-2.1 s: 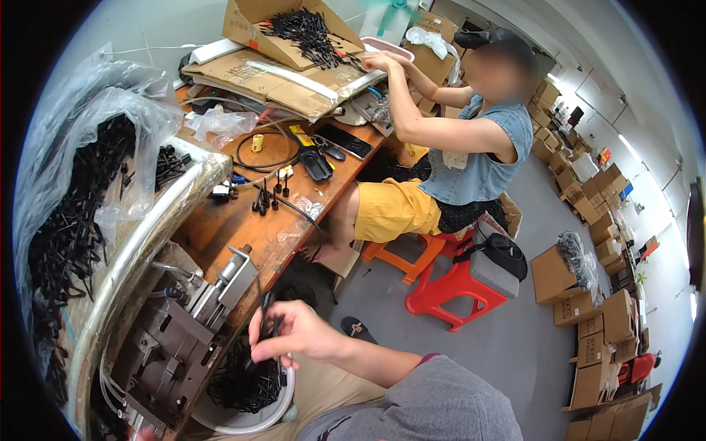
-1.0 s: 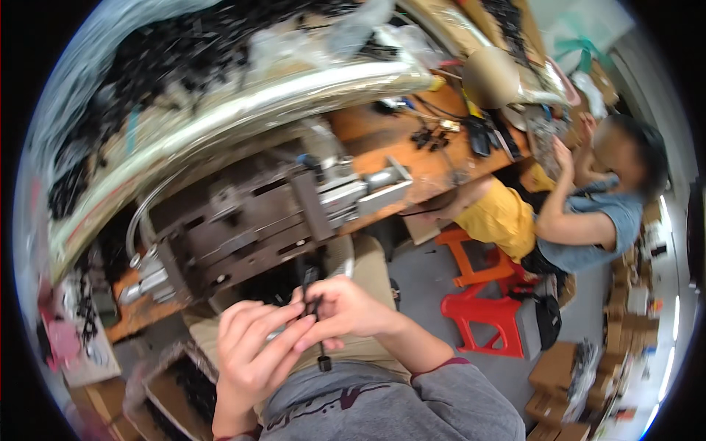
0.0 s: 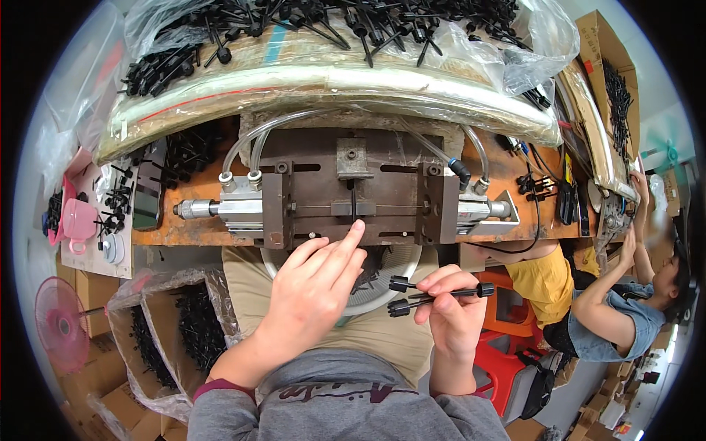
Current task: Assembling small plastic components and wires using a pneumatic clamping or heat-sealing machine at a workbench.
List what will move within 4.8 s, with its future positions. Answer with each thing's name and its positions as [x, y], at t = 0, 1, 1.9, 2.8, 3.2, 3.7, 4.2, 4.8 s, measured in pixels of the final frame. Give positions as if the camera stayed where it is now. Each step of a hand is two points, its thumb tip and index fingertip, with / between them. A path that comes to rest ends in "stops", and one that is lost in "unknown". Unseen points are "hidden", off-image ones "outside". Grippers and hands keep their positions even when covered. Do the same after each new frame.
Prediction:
left hand: [353, 271]/[358, 254] [349, 275]/[354, 260] [344, 323]/[361, 316] [334, 327]/[352, 324] [337, 326]/[352, 320] [342, 326]/[353, 318] [348, 328]/[362, 321] [348, 329]/[363, 323]
right hand: [435, 298]/[434, 291] [406, 40]/[405, 28] unknown

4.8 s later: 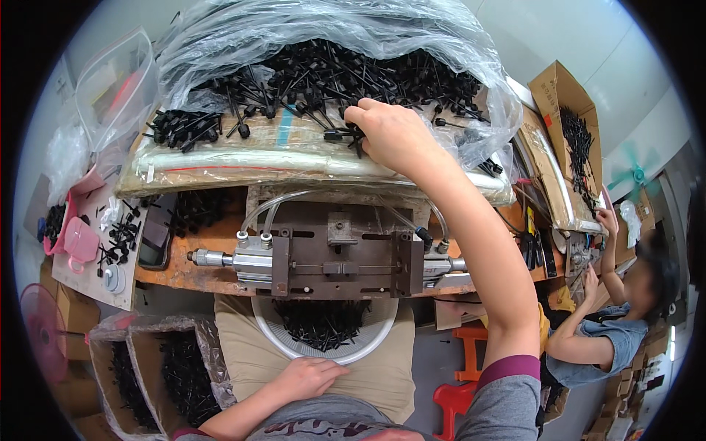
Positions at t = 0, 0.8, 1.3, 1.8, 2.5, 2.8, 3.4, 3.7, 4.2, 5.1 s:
left hand: [333, 377]/[347, 370] [340, 383]/[347, 371] [307, 373]/[301, 364] [306, 360]/[300, 355] [317, 370]/[323, 356] [335, 389]/[343, 378] [359, 404]/[368, 398] [356, 397]/[361, 391] [345, 399]/[352, 389] [351, 394]/[357, 386]
right hand: [372, 137]/[353, 120] [410, 101]/[409, 93] [388, 317]/[397, 278] [315, 430]/[292, 421] [318, 419]/[306, 408] [376, 378]/[375, 373] [409, 117]/[391, 107] [385, 134]/[358, 115] [348, 136]/[346, 119] [346, 100]/[363, 89]

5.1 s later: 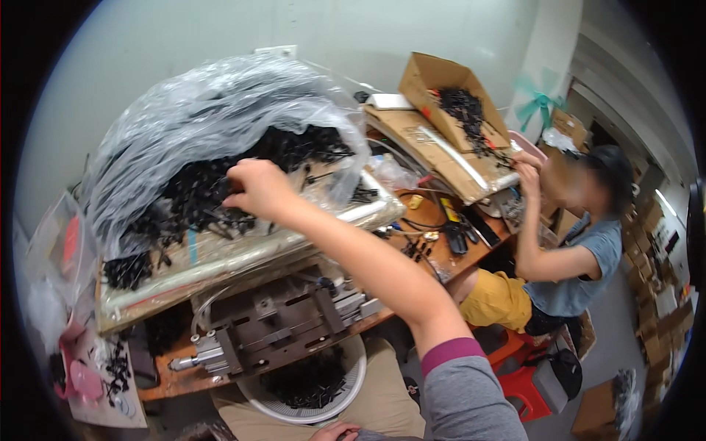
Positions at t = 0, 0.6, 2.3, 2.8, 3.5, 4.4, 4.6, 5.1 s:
bunch of black plastic stems: hidden [276, 160] [348, 343] [349, 346] [359, 341] [354, 345] [335, 372] [341, 362]
black plastic stem: hidden hidden hidden hidden [287, 356] [276, 331] [280, 340] hidden
left hand: [356, 433]/[359, 425] [353, 432]/[353, 418] [298, 371]/[292, 357] [302, 372]/[290, 355] [310, 389]/[298, 378] [300, 371]/[292, 359] [333, 393]/[314, 373] [298, 375]/[290, 362]
right hand: [229, 206]/[237, 190] [263, 151]/[264, 156] [350, 332]/[351, 321] [350, 333]/[349, 325] [360, 332]/[359, 312] [345, 357]/[346, 342] [329, 377]/[318, 357] [331, 395]/[333, 338]

